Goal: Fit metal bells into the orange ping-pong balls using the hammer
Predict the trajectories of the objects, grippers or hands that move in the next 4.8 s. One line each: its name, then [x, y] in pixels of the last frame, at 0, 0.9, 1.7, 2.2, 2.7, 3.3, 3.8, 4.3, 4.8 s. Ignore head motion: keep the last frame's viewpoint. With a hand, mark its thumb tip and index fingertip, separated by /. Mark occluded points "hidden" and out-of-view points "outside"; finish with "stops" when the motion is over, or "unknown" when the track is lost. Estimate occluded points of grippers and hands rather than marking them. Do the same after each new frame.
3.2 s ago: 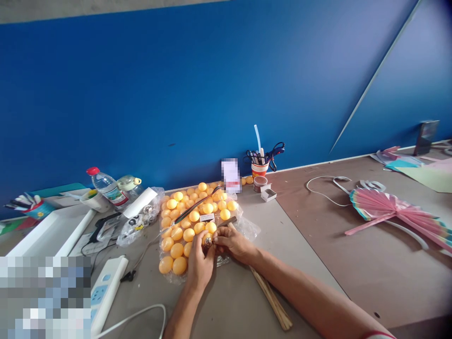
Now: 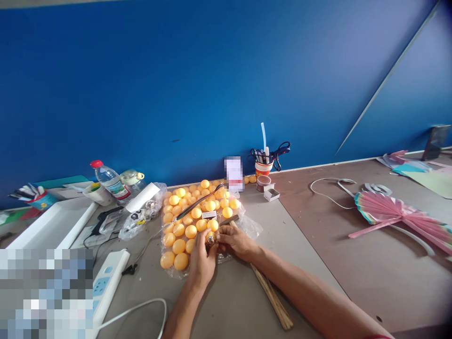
left hand: [212, 243]/[211, 230] [212, 244]/[211, 231] [212, 237]/[211, 233] [197, 232]/[202, 227] [212, 235]/[205, 226] [205, 234]/[205, 225] [213, 237]/[208, 224] [214, 238]/[210, 225] [215, 240]/[214, 226]

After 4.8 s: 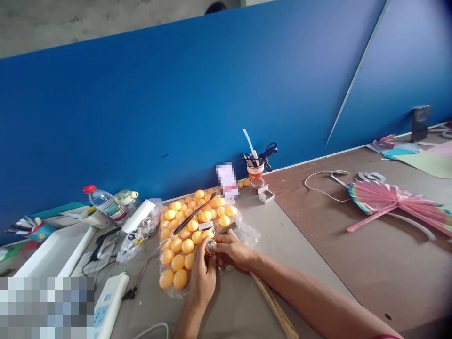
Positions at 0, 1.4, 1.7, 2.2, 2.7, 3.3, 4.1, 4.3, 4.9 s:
left hand: [213, 252]/[211, 237] [212, 252]/[209, 237] [213, 252]/[209, 237] [214, 253]/[209, 238] [214, 253]/[209, 238] [213, 252]/[209, 238] [206, 247]/[199, 237] stops
right hand: [209, 247]/[210, 251] [208, 249]/[211, 252] [208, 247]/[210, 252] [209, 249]/[211, 252] [209, 249]/[210, 252] [209, 250]/[208, 252] [218, 243]/[213, 233] [216, 243]/[213, 235] [218, 243]/[215, 246]

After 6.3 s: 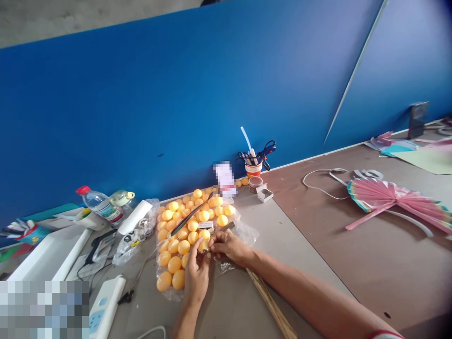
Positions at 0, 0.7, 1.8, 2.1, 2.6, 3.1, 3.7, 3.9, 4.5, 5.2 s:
right hand: [210, 249]/[210, 248] [212, 251]/[212, 252] [210, 252]/[214, 251] [209, 251]/[214, 251] [219, 234]/[216, 236] [218, 243]/[219, 248] [214, 242]/[213, 244] [210, 246]/[213, 248] [216, 246]/[216, 241] [210, 240]/[215, 244]

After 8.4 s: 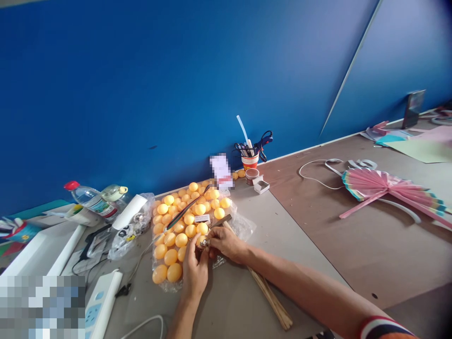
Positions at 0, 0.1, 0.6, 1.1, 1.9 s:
left hand: [206, 245]/[200, 234] [206, 245]/[200, 234] [202, 239]/[196, 229] [194, 238]/[195, 235] [201, 243]/[200, 240]
right hand: [204, 243]/[209, 244] [204, 243]/[209, 244] [207, 237]/[210, 234] [216, 224]/[216, 224] [221, 229]/[215, 224]

